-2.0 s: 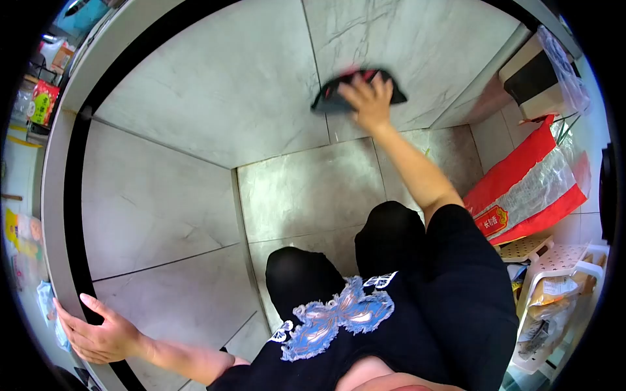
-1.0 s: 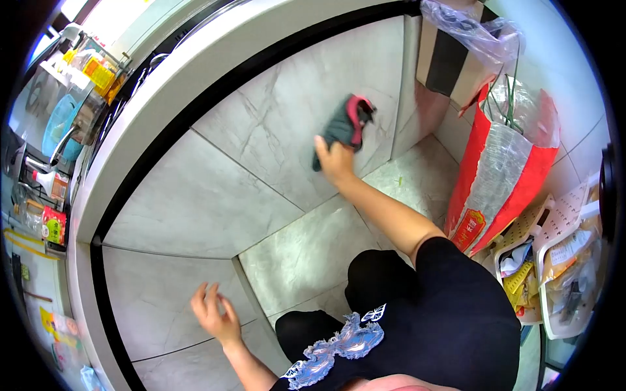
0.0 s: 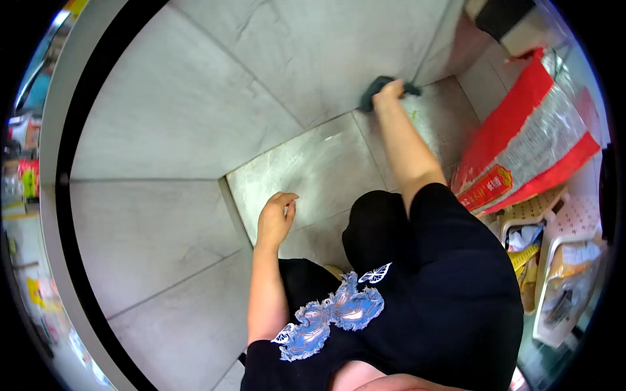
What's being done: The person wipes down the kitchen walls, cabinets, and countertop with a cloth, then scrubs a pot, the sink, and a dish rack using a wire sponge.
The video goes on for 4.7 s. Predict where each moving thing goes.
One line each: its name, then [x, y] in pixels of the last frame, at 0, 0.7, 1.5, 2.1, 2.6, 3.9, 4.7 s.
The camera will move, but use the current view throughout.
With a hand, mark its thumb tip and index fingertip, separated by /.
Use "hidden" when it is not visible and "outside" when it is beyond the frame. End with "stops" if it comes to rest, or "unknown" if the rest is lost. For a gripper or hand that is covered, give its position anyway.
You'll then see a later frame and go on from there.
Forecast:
dark gray and pink cleaning cloth: [383, 91] [272, 43] [147, 71] outside [147, 48] [276, 137] [251, 176]
left hand: [293, 204]/[296, 199] [304, 194]/[307, 189] [315, 191]/[318, 190] [314, 195]/[314, 193] [320, 200]/[321, 198] [296, 177]/[298, 177] [232, 195]/[233, 177]
right hand: [399, 82]/[391, 80] [287, 14]/[262, 24] [150, 107]/[109, 91] outside [144, 62]/[121, 35] [281, 124]/[261, 111] [244, 162]/[243, 173]

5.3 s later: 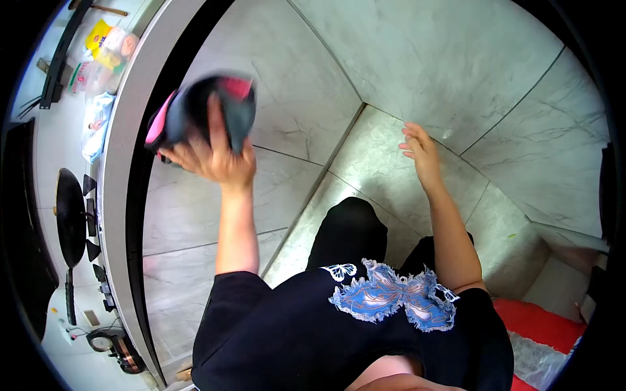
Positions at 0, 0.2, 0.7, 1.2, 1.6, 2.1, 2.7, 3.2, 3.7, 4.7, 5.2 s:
dark gray and pink cleaning cloth: [205, 114] [227, 66] [290, 133] [313, 69] [253, 114] [348, 98] [291, 179] [247, 118] [274, 157] [279, 206] [250, 131]
left hand: [238, 123]/[216, 100] [254, 72]/[253, 43] [297, 154]/[309, 129] [319, 86]/[331, 62] [271, 134]/[272, 99] [346, 110]/[357, 98] [292, 196]/[303, 177] [257, 133]/[267, 98] [278, 174]/[288, 151] [280, 216]/[290, 199] [260, 152]/[261, 118]
right hand: [412, 136]/[408, 124] [402, 145]/[398, 137] [402, 153]/[399, 144] [399, 156]/[396, 148] [408, 156]/[404, 149] [414, 163]/[412, 155] [400, 161]/[399, 157] [383, 162]/[380, 157] [389, 167]/[388, 161] [391, 166]/[391, 159] [402, 168]/[403, 161]

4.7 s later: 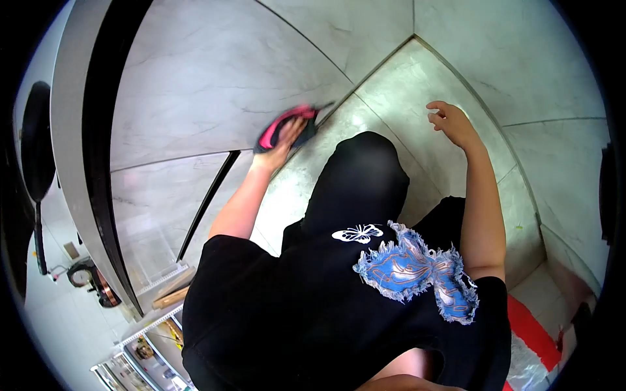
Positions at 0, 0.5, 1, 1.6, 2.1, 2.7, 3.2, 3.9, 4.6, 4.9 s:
dark gray and pink cleaning cloth: [288, 128] [278, 29] [356, 67] outside [403, 9] [327, 47] hidden hidden hidden hidden
left hand: [286, 141]/[303, 123] [284, 58]/[298, 15] [346, 79]/[366, 67] outside [402, 25]/[414, 8] [324, 72]/[345, 40] unknown
right hand: [430, 117]/[430, 110] [440, 123]/[440, 117] [436, 128]/[437, 119] [442, 130]/[442, 121] [447, 138]/[448, 130] [441, 134]/[443, 124] [434, 126]/[434, 116] [424, 124]/[425, 114] [431, 125]/[431, 115] [436, 104]/[435, 80]

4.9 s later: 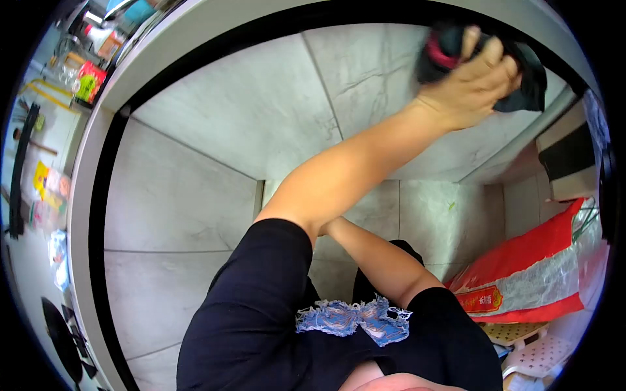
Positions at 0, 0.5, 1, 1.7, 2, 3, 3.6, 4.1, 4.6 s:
dark gray and pink cleaning cloth: [481, 68] [244, 102] [302, 172] [338, 154] [266, 94] [453, 154] [303, 135] [419, 122] [224, 86]
left hand: [490, 86]/[498, 75] [275, 107]/[240, 98] [289, 165]/[300, 165] [339, 171]/[343, 154] [296, 114]/[272, 93] [440, 158]/[464, 165] [294, 149]/[320, 143] [409, 131]/[438, 127] [242, 95]/[214, 85]
right hand: [296, 225]/[285, 210] [312, 238]/[309, 230] [323, 231]/[328, 225] [316, 247]/[318, 238] [308, 247]/[311, 238] [301, 256]/[301, 253] [303, 258]/[308, 253] [301, 253]/[301, 244] [322, 248]/[320, 240]

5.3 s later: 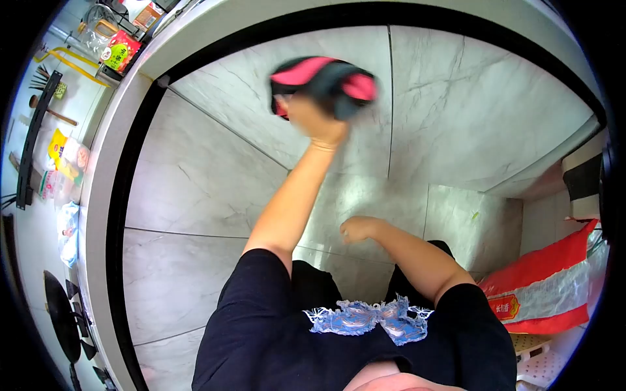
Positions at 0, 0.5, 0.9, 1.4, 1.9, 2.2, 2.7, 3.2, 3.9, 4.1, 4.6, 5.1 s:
dark gray and pink cleaning cloth: [323, 88] [395, 182] [333, 195] [351, 195] [372, 195] [362, 201] [366, 182] [576, 152] [566, 113] [563, 148] [430, 197] [329, 158]
left hand: [339, 105]/[323, 92] [395, 185]/[401, 173] [303, 187]/[324, 177] [316, 187]/[341, 180] [360, 212]/[357, 187] [345, 198]/[339, 188] [378, 213]/[378, 201] outside outside outside outside outside
right hand: [345, 246]/[344, 236] [338, 249]/[344, 241] [356, 252]/[352, 241] [370, 186]/[365, 179] [388, 167]/[397, 157] [379, 215]/[373, 188] [379, 181]/[360, 187] [562, 154]/[579, 154] [549, 120]/[575, 112] [549, 143]/[570, 147] [437, 193]/[434, 195] [342, 156]/[335, 150]

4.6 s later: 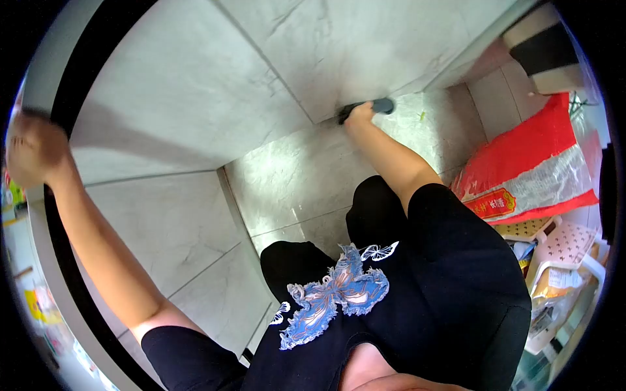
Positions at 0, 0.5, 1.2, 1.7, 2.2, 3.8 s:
dark gray and pink cleaning cloth: [366, 109] [241, 125] outside [136, 88] hidden [245, 14]
left hand: [31, 109]/[26, 116] [48, 63]/[65, 46] [54, 63]/[67, 69] [39, 80]/[56, 76] unknown
right hand: [371, 103]/[371, 105] [252, 117]/[243, 115] [403, 12]/outside [141, 126]/[113, 127] unknown

